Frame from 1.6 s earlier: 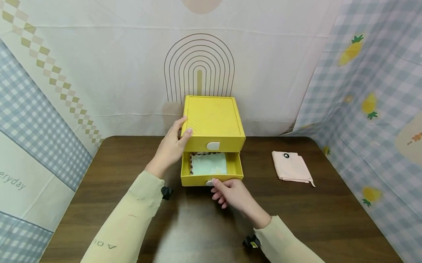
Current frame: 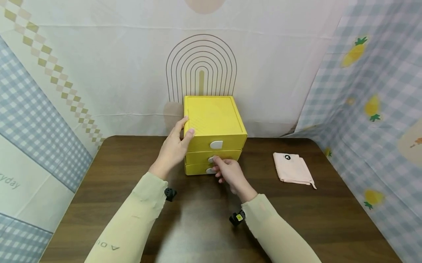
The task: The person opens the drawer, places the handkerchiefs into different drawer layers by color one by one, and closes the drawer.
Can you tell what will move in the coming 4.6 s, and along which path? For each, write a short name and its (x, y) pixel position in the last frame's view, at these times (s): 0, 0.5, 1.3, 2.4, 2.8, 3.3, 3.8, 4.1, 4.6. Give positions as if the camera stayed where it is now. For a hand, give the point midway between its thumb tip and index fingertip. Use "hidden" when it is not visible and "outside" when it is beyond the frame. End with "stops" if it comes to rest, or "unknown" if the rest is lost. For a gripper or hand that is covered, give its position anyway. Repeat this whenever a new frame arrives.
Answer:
yellow plastic drawer with white handle: (208, 169) (208, 169) (208, 168) (209, 172) (209, 176) (209, 183) (210, 191) (210, 192) (210, 196)
right hand: (215, 161) (219, 164) (209, 171) (209, 177) (210, 183) (211, 191) (210, 200) (210, 203) (210, 208)

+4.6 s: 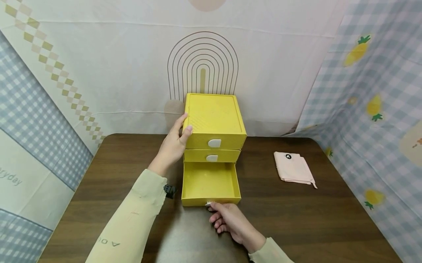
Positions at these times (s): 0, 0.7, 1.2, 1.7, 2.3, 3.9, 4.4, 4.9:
folded pink handkerchief: (293, 167) (293, 167) (293, 167) (291, 167) (288, 170) (282, 179) (280, 177) (266, 174)
right hand: (211, 207) (259, 196) (293, 164) (300, 164) (296, 171) (290, 178) (286, 174) (273, 170)

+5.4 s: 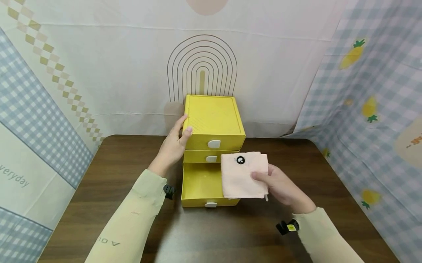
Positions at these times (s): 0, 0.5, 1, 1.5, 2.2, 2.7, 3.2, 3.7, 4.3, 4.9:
yellow plastic drawer with white handle: (210, 196) (210, 196) (210, 196) (210, 196) (210, 196) (210, 196) (210, 196) (211, 201) (208, 191) (209, 173)
folded pink handkerchief: (245, 175) (216, 172) (208, 178) (206, 181) (208, 181) (209, 177) stops
right hand: (251, 170) (220, 167) (211, 173) (213, 175) (223, 169) (220, 178) (214, 204) (213, 208) (210, 198) (211, 180)

